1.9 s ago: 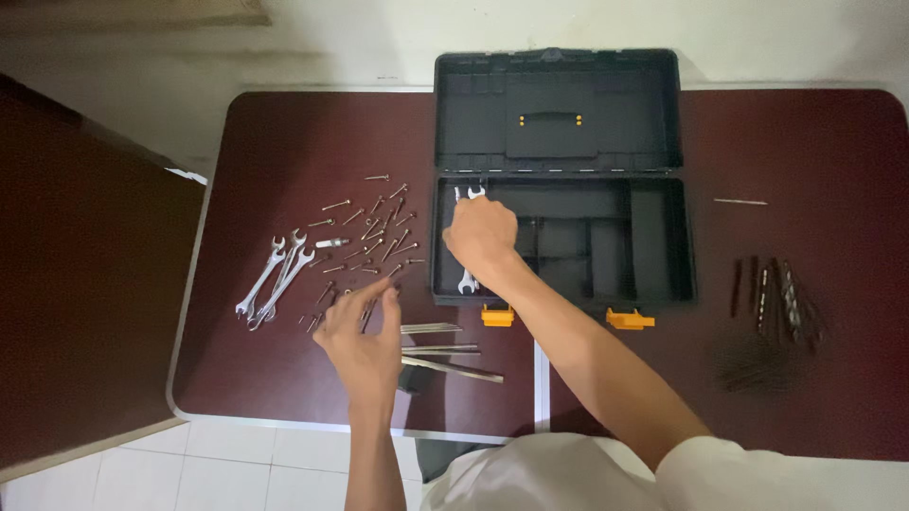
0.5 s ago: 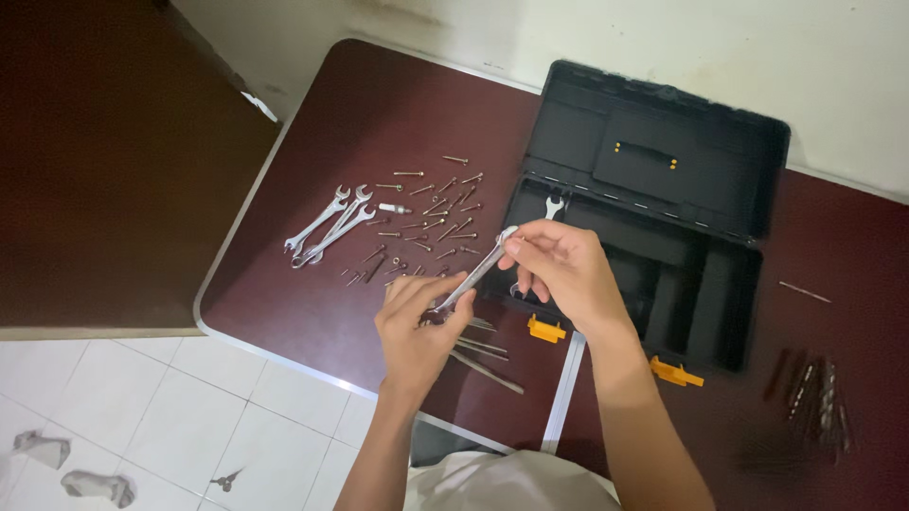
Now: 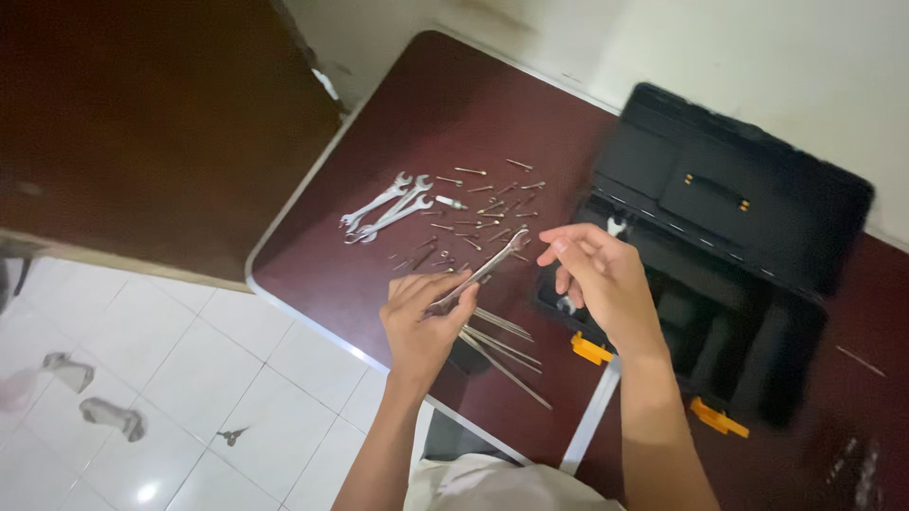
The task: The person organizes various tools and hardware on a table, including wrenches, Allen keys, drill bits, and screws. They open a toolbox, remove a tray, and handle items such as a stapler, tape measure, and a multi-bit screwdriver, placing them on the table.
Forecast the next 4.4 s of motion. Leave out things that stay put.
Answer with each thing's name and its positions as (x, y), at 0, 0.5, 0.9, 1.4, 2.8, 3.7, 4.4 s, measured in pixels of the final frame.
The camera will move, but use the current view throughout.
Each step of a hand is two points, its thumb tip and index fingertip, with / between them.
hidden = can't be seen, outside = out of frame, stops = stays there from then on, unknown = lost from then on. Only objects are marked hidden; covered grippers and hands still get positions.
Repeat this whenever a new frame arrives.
silver combination wrench: (477, 274) (402, 237) (392, 223) (397, 218) (385, 206) stops
long silver open-end wrench: (592, 264) (592, 264) (592, 264) (592, 264) (597, 270) (613, 267) (611, 259)
left hand: (476, 290)/(465, 274) (398, 252)/(387, 242) (385, 232)/(377, 227) (384, 230)/(376, 221) (537, 273)/(537, 256) (573, 310)/(572, 290) (562, 308)/(562, 286)
right hand: (558, 242)/(543, 241) (507, 245)/(499, 247) (489, 244)/(493, 245) (484, 246)/(487, 240) (590, 260)/(614, 269) (600, 263)/(622, 261) (604, 259)/(624, 267)

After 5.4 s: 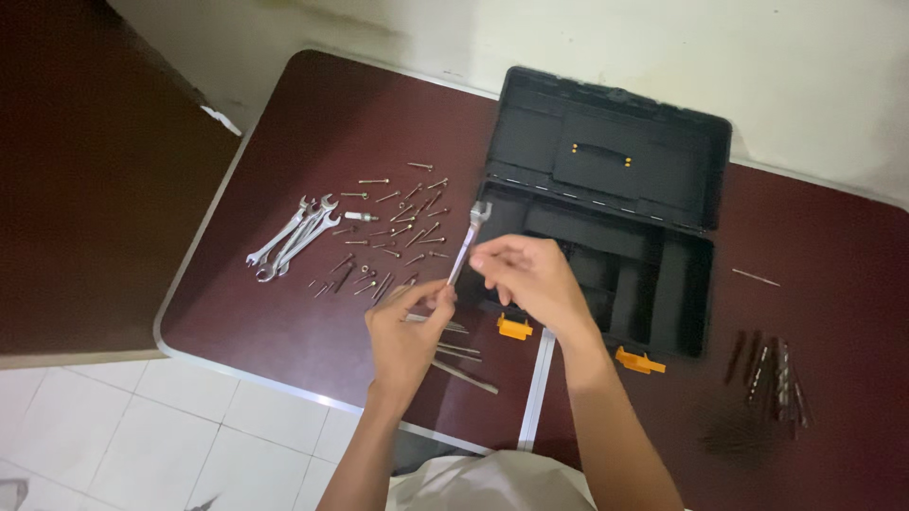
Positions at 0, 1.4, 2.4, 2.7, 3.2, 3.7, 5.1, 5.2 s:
long silver open-end wrench: (462, 257) (317, 277) (299, 270) (300, 266) (300, 266) (328, 219) (497, 300) (497, 300)
black compartment tray: (589, 270) (589, 270) (589, 270) (589, 270) (589, 270) (589, 270) (598, 285) (600, 286)
left hand: (450, 293)/(444, 281) (301, 298)/(290, 289) (283, 287)/(272, 279) (282, 288)/(271, 280) (292, 278)/(279, 270) (347, 233)/(325, 222) (548, 290)/(550, 257) (549, 291)/(553, 256)
right hand: (477, 263)/(474, 259) (386, 270)/(385, 259) (332, 282)/(336, 267) (326, 282)/(330, 267) (358, 310)/(348, 286) (599, 502)/(572, 462) (681, 327)/(696, 321) (683, 327)/(696, 325)

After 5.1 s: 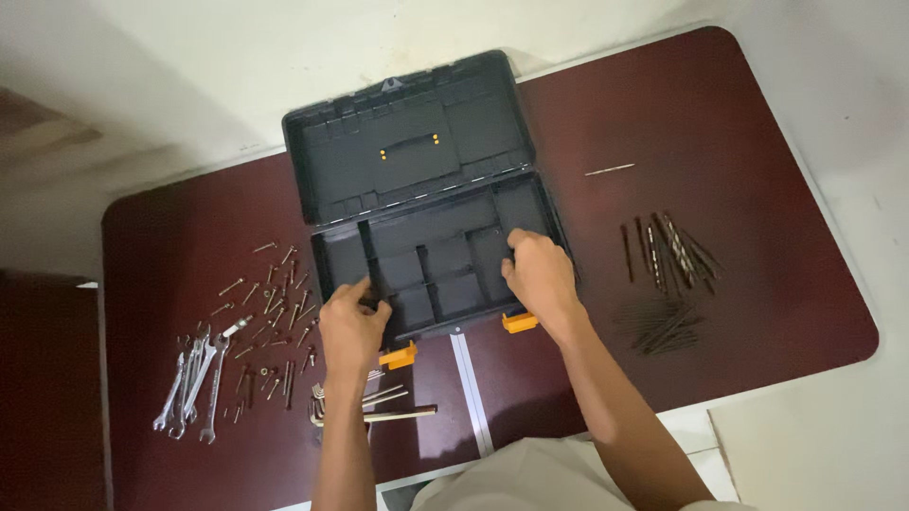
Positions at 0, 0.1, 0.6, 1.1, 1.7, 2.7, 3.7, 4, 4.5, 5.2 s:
black compartment tray: (442, 264) (443, 264) (436, 261) (425, 241) (481, 176) (730, 14) (695, 33) (694, 26) (676, 63) (676, 63)
left hand: (383, 303)/(369, 274) (384, 303)/(370, 272) (383, 301)/(368, 270) (363, 291)/(345, 255) (437, 253)/(389, 197) (690, 43)/outside (672, 56)/(654, 26) (680, 48)/(658, 4) (556, 199)/(549, 165) (457, 296)/(449, 277)
right hand: (506, 262)/(515, 249) (508, 261)/(517, 253) (507, 256)/(513, 248) (504, 236)/(510, 223) (585, 175)/(595, 158) outside (846, 7)/outside (814, 9)/outside (651, 161)/(649, 145) (542, 248)/(537, 235)

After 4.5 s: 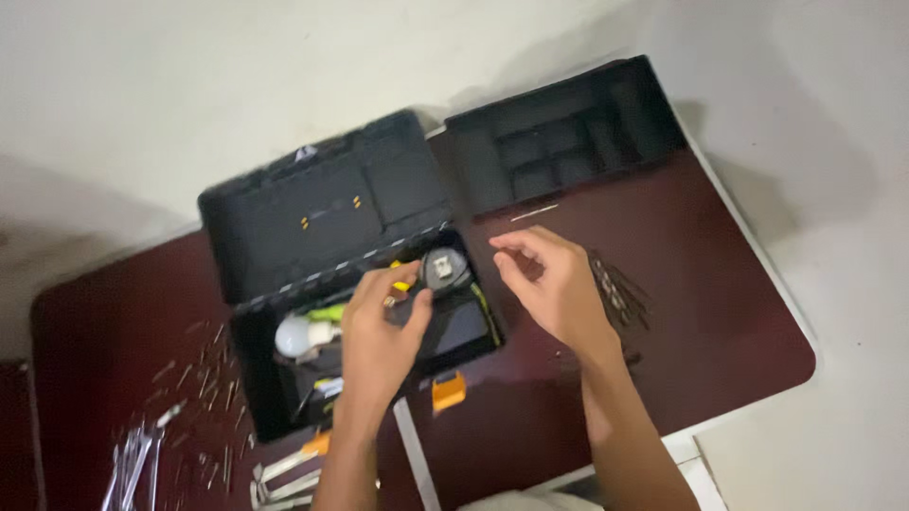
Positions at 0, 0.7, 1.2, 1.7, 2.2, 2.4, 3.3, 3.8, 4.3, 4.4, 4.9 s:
black hinged case: (454, 324) (454, 324) (454, 324) (454, 324) (454, 324) (437, 328) (401, 316) (393, 327) (380, 344) (381, 346) (386, 349)
left hand: (426, 294)/(415, 265) (352, 392)/(343, 374) (364, 379)/(357, 354) (374, 376)/(366, 354) (372, 376)/(364, 355) (370, 377)/(363, 356) (377, 377)/(345, 337) (343, 347)/(350, 326) (364, 353)/(350, 323) (364, 358)/(349, 324) (368, 361)/(356, 326)
right hand: (499, 256)/(497, 241) (427, 337)/(422, 325) (433, 345)/(427, 321) (429, 352)/(423, 330) (434, 351)/(408, 310) (440, 351)/(403, 316) (391, 361)/(369, 300) (391, 335)/(379, 307) (375, 374)/(364, 326) stops

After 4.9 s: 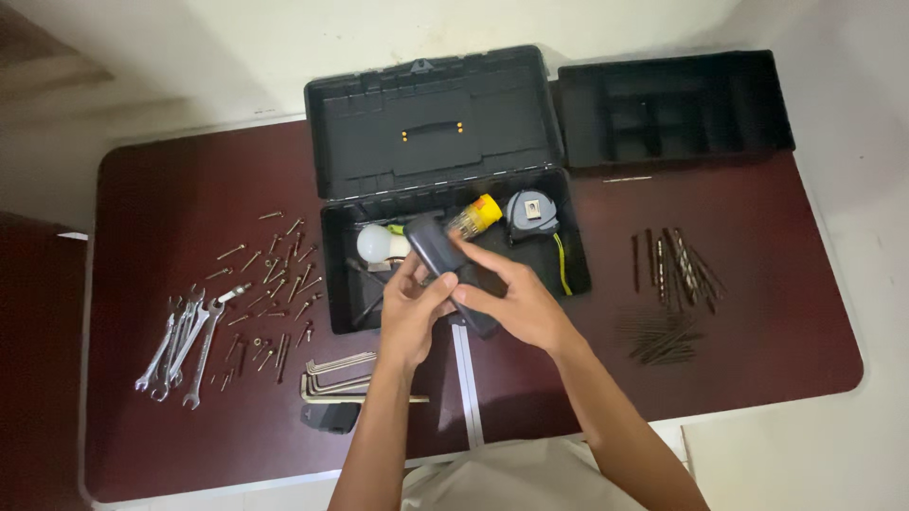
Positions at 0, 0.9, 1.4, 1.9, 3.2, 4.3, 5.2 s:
black hinged case: (452, 275) (464, 282) (454, 287) (447, 293) (518, 299) (604, 335) (793, 299)
left hand: (450, 278)/(439, 242) (438, 287)/(446, 263) (446, 283)/(432, 261) (447, 285)/(427, 268) (504, 325)/(493, 304) (622, 359)/(595, 311) (767, 408)/(761, 361)
right hand: (457, 296)/(456, 240) (497, 276)/(475, 235) (468, 294)/(463, 240) (453, 303)/(455, 244) (545, 307)/(532, 288) (662, 405)/(691, 325) (825, 344)/(905, 326)

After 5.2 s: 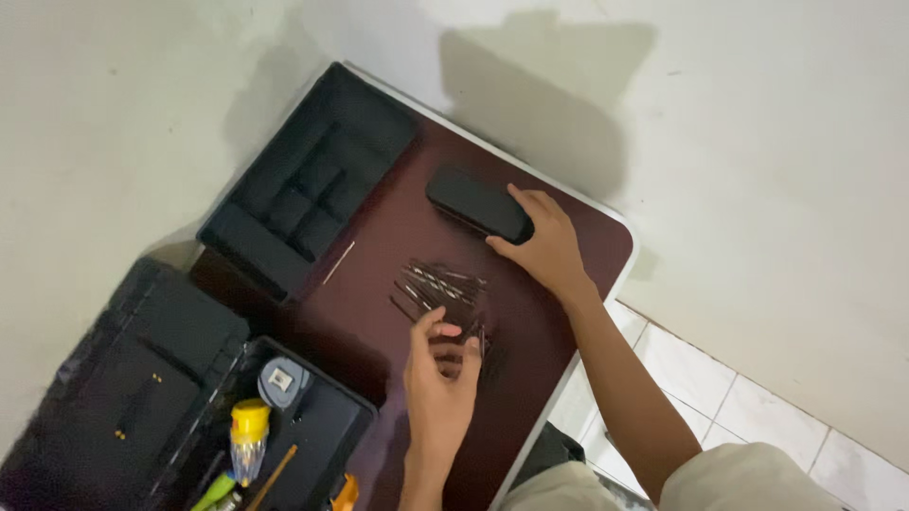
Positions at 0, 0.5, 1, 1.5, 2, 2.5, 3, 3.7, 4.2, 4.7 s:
black hinged case: (480, 204) (472, 185) (444, 145) stops
cutter blade packs with yellow caps: outside outside outside outside outside (240, 499) (238, 497) outside outside outside
left hand: (475, 343)/(447, 312) (456, 334)/(429, 306) (401, 360)/(380, 338) (234, 489)/(224, 482) outside outside outside outside outside outside
right hand: (490, 241)/(511, 184) (485, 219)/(506, 163) (428, 244)/(430, 196) (252, 445)/(232, 427) (229, 504)/(220, 499) (251, 493)/(246, 483) (252, 487)/(252, 477) outside/(185, 508) outside outside

